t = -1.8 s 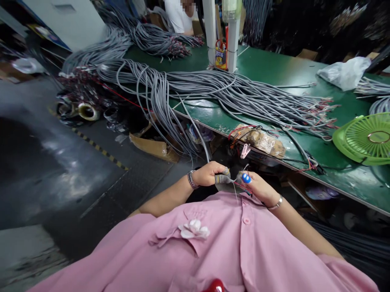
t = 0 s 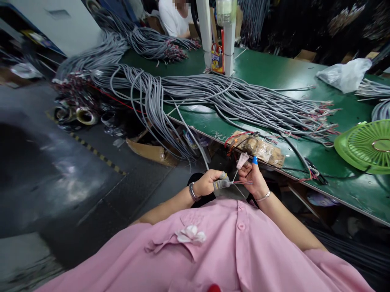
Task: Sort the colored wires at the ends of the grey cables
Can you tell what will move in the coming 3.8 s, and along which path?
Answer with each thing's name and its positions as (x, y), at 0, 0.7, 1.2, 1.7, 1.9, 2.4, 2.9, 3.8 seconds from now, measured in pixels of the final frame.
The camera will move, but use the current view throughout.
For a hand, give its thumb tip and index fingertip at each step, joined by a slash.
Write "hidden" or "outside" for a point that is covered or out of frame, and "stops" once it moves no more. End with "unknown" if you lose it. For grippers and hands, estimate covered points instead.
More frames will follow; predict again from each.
grey cable with colored wire ends: (204, 156) (200, 159) (197, 158) (201, 155) (201, 156) (202, 158) (194, 174) (183, 204)
left hand: (205, 183)/(204, 186) (204, 187)/(201, 188) (196, 186)/(196, 188) (207, 174)/(205, 176) (208, 174)/(206, 177) (206, 183)/(203, 186) (196, 200)/(194, 199) (181, 229)/(178, 223)
right hand: (232, 156)/(220, 163) (215, 177)/(213, 183) (229, 163)/(226, 169) (224, 157)/(220, 166) (224, 155)/(217, 163) (229, 157)/(219, 164) (225, 180)/(217, 181) (208, 218)/(209, 213)

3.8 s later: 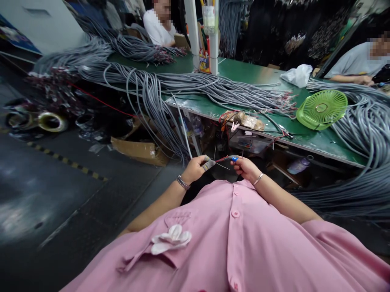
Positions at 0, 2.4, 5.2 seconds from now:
grey cable with colored wire ends: (189, 150) hidden (192, 112)
right hand: (209, 159)/(209, 158) (218, 140)/(225, 138) unknown

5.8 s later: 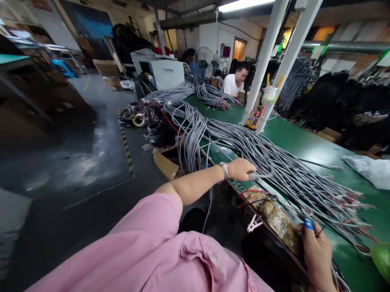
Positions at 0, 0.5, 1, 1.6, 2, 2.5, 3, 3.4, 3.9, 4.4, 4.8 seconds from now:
grey cable with colored wire ends: (210, 201) (221, 221) (191, 220) (195, 226) (193, 226) (194, 220) (193, 219) (201, 206) (195, 210) (195, 211) (195, 222)
left hand: (230, 174)/(223, 172) outside (185, 247)/(182, 259) (198, 238)/(196, 245) (193, 240)/(192, 246) (189, 231)/(189, 238) (193, 235)/(193, 238) (197, 228)/(196, 215) (187, 218)/(186, 210) (194, 223)/(195, 215) (177, 194)/(175, 198)

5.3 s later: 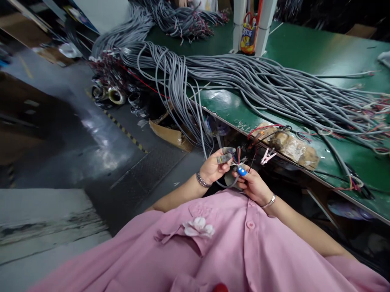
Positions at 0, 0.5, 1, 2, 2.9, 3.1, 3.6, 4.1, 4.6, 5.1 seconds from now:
grey cable with colored wire ends: (205, 156) (203, 150) (202, 157) (210, 161) (190, 163) (165, 159) (171, 161) (175, 161) stops
left hand: (207, 157)/(209, 151) (187, 155)/(191, 156) (181, 159)/(185, 153) (209, 169)/(213, 173) (213, 181)/(212, 178) (207, 168)/(206, 167) (203, 172)/(198, 174) (202, 178)/(200, 180) stops
right hand: (216, 170)/(216, 171) (204, 177)/(204, 180) (215, 170)/(217, 171) (219, 163)/(221, 168) (220, 161)/(220, 170) (229, 163)/(223, 173) (238, 175)/(235, 183) (223, 176)/(230, 181) stops

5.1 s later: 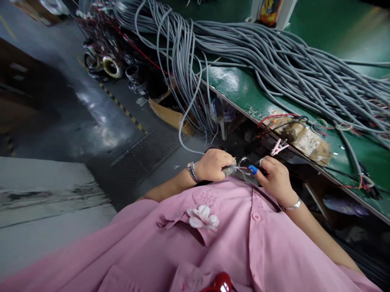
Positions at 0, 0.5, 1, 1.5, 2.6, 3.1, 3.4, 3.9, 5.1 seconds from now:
grey cable with colored wire ends: (183, 145) (183, 144) (185, 144) (201, 148) (204, 153) (205, 152) (199, 151) (203, 153) (207, 147)
left hand: (210, 167)/(205, 169) (210, 168)/(204, 170) (211, 170)/(207, 171) (217, 173)/(218, 173) (222, 170)/(224, 169) (226, 174)/(223, 174) (224, 168)/(222, 166) (221, 152)/(216, 154) (214, 150)/(214, 149)
right hand: (231, 167)/(239, 174) (231, 167)/(240, 174) (227, 170)/(231, 175) (225, 170)/(228, 175) (228, 169)/(232, 175) (229, 167)/(230, 170) (230, 170)/(233, 176) (231, 174)/(233, 172) (224, 167)/(223, 173)

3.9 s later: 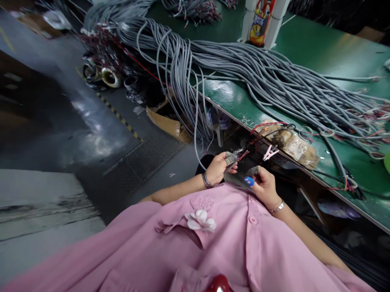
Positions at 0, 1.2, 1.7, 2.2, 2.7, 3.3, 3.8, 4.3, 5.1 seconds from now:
grey cable with colored wire ends: (198, 158) (201, 153) (216, 156) (202, 158) (209, 138) (216, 151) (204, 148) (216, 149) (218, 148)
pink spring clip: (270, 153) (270, 153) (270, 153) (270, 153) (270, 153) (270, 153) (270, 153) (277, 156) (277, 158)
left hand: (214, 157)/(210, 159) (208, 155)/(208, 155) (193, 144)/(194, 144) (212, 162)/(209, 166) (193, 148)/(195, 150) (204, 167)/(205, 168) (215, 170)/(216, 166) (243, 159)/(239, 159) (242, 160)/(236, 161)
right hand: (224, 178)/(226, 176) (217, 171)/(217, 177) (221, 171)/(216, 174) (214, 176)/(217, 180) (212, 175)/(212, 180) (213, 168)/(210, 166) (253, 166)/(245, 172) (264, 148)/(251, 158) (264, 147)/(254, 157)

